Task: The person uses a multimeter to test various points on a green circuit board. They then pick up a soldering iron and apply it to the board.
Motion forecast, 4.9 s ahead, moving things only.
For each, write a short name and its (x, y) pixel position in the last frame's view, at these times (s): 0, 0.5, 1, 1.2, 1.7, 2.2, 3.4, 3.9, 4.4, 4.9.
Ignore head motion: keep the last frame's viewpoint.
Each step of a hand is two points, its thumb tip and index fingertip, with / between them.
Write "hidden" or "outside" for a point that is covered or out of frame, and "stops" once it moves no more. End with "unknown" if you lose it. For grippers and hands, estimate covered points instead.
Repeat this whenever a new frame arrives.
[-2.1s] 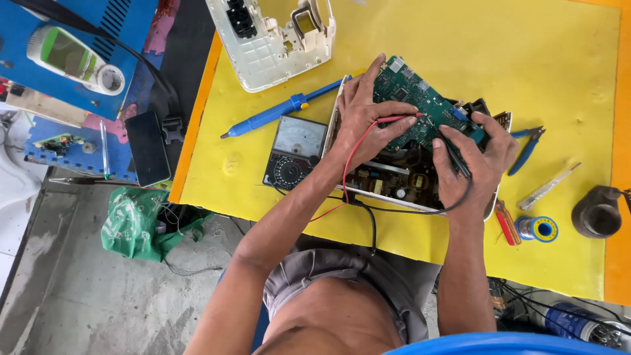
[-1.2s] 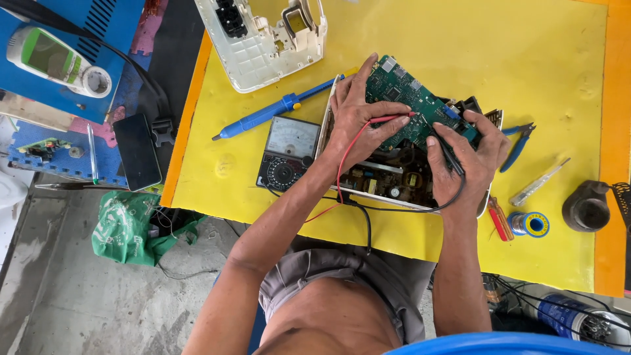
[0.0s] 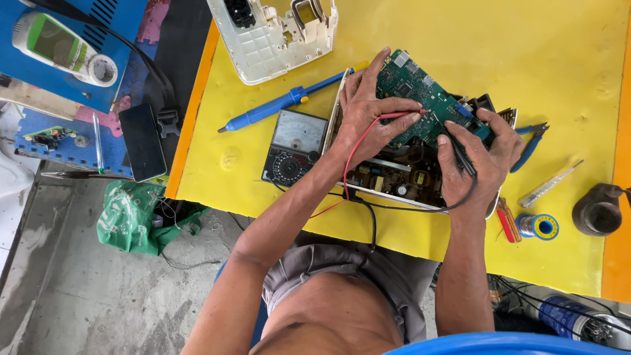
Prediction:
left hand: (418, 116)/(421, 111) (419, 115)/(422, 109) (418, 116)/(422, 110) (418, 116)/(421, 111) (413, 121)/(414, 121) stops

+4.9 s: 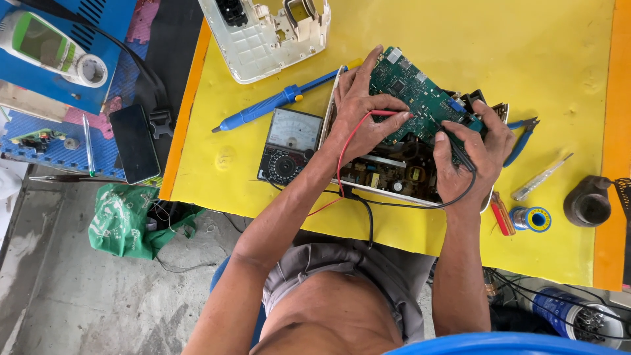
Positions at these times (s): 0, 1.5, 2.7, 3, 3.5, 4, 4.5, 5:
red multimeter probe: (390, 113) (390, 114) (396, 124) stops
left hand: (409, 116)/(409, 116) (408, 116)/(407, 116) (414, 129)/(417, 127) stops
right hand: (440, 131)/(444, 125) (438, 129)/(439, 122) (443, 145)/(443, 138) stops

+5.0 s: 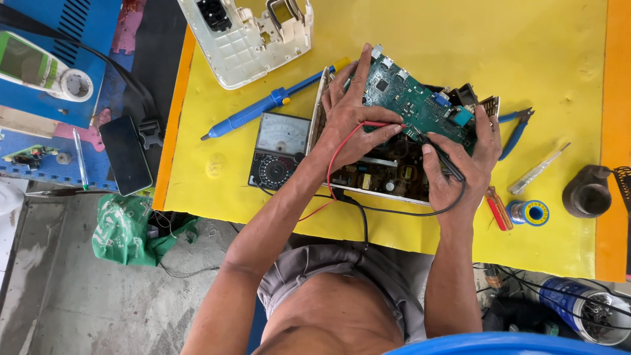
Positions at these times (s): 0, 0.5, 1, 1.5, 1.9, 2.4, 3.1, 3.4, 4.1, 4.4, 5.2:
black multimeter probe: (449, 164) (448, 163) (448, 165) (447, 164) (447, 164) (447, 164) (447, 165) (447, 165) (446, 166) (451, 166) (457, 187)
right hand: (429, 144)/(431, 135) (428, 143)/(431, 134) (428, 144)/(430, 134) (429, 145)/(430, 134) (428, 144)/(430, 135) (429, 145)/(430, 134) (429, 145)/(431, 134) (428, 145)/(430, 135) (427, 145)/(429, 135) (432, 146)/(435, 136) (443, 169)/(448, 157)

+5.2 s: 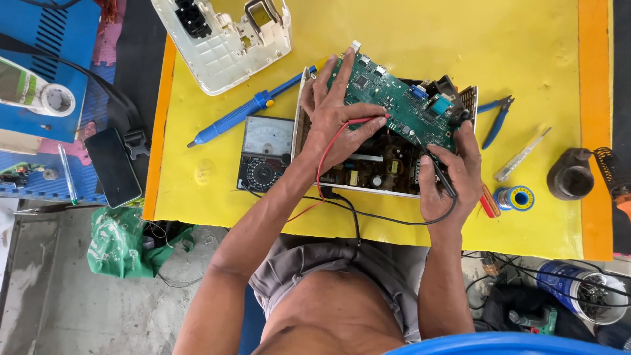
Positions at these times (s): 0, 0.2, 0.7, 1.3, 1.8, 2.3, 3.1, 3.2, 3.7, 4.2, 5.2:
green circuit board: (392, 100) (389, 97) (389, 97) (389, 97) (389, 97) (389, 97) (389, 97) (389, 98) (386, 102) (394, 107) (393, 119)
red multimeter probe: (368, 119) (377, 127) (387, 137) (384, 137) (384, 137) (384, 137) (385, 137) (385, 136) (377, 127) (319, 83) (311, 120)
black multimeter probe: (442, 176) (440, 177) (444, 175) (452, 161) (452, 161) (451, 162) (464, 169) (465, 161) (465, 155) (465, 157) (459, 162)
left hand: (386, 117)/(390, 117) (396, 133)/(397, 125) (401, 143)/(405, 135) (399, 142)/(403, 134) (399, 141)/(403, 134) (399, 142)/(404, 134) (403, 141)/(403, 134) (402, 141)/(402, 134) (395, 129)/(395, 121) (332, 79)/(330, 68) (322, 113)/(325, 118)
right hand: (426, 158)/(431, 147) (420, 158)/(428, 149) (423, 154)/(431, 152) (426, 140)/(429, 136) (425, 141)/(429, 136) (426, 140)/(427, 136) (445, 151)/(462, 138) (446, 145)/(463, 132) (449, 136)/(466, 127) (453, 137)/(467, 135) (482, 161)/(476, 135)

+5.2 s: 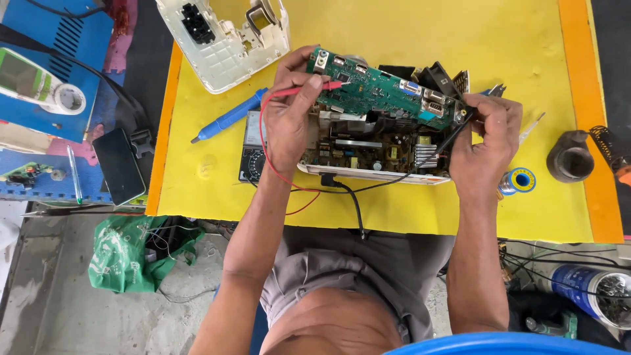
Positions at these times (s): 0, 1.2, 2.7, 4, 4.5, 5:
green circuit board: (386, 92) (377, 131) (369, 130) (375, 118) (374, 112) (374, 112)
red multimeter probe: (308, 89) (292, 130) (282, 159) (338, 156) (379, 136) (387, 145)
black multimeter probe: (455, 132) (457, 167) (437, 182) (435, 177) (390, 160) (387, 170)
left hand: (317, 81)/(321, 87) (308, 129)/(312, 128) (299, 153)/(300, 155) (359, 151)/(352, 147) (379, 146)/(392, 135) (384, 159)/(400, 152)
right hand: (478, 130)/(468, 101) (462, 146)/(461, 141) (441, 159)/(448, 162) (438, 150)/(443, 147) (401, 146)/(397, 127) (398, 156)/(394, 123)

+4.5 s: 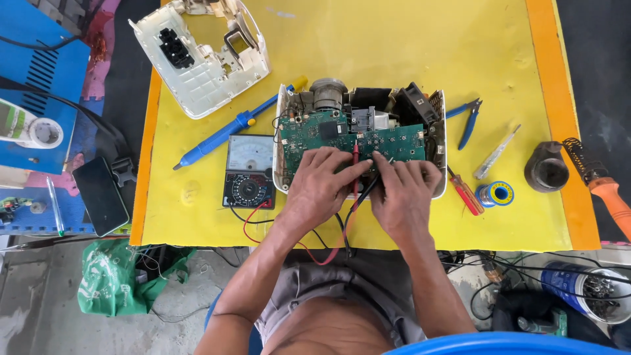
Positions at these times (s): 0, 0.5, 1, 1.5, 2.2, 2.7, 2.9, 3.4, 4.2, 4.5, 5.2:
red multimeter probe: (356, 166) (364, 175) (354, 181) (357, 179) (357, 180) (357, 181) (357, 181) (357, 182) (355, 180) (346, 188) (363, 144)
black multimeter probe: (369, 187) (366, 198) (361, 194) (360, 192) (362, 194) (362, 194) (362, 194) (362, 195) (360, 192) (352, 186) (374, 139)
left hand: (357, 176)/(369, 165) (362, 189)/(376, 183) (352, 185)/(366, 179) (356, 183)/(367, 174) (355, 183)/(369, 175) (355, 183)/(369, 175) (355, 183)/(370, 175) (353, 184)/(369, 176) (352, 184)/(367, 174) (347, 178)/(362, 166) (384, 145)/(389, 134)
right hand: (379, 173)/(374, 156) (377, 183)/(370, 152) (397, 172)/(398, 149) (406, 150)/(422, 139) (410, 150)/(420, 139) (409, 151)/(419, 140) (410, 152)/(420, 142) (407, 155)/(420, 143) (409, 154)/(421, 143) (407, 153)/(421, 141) (408, 153)/(415, 136)

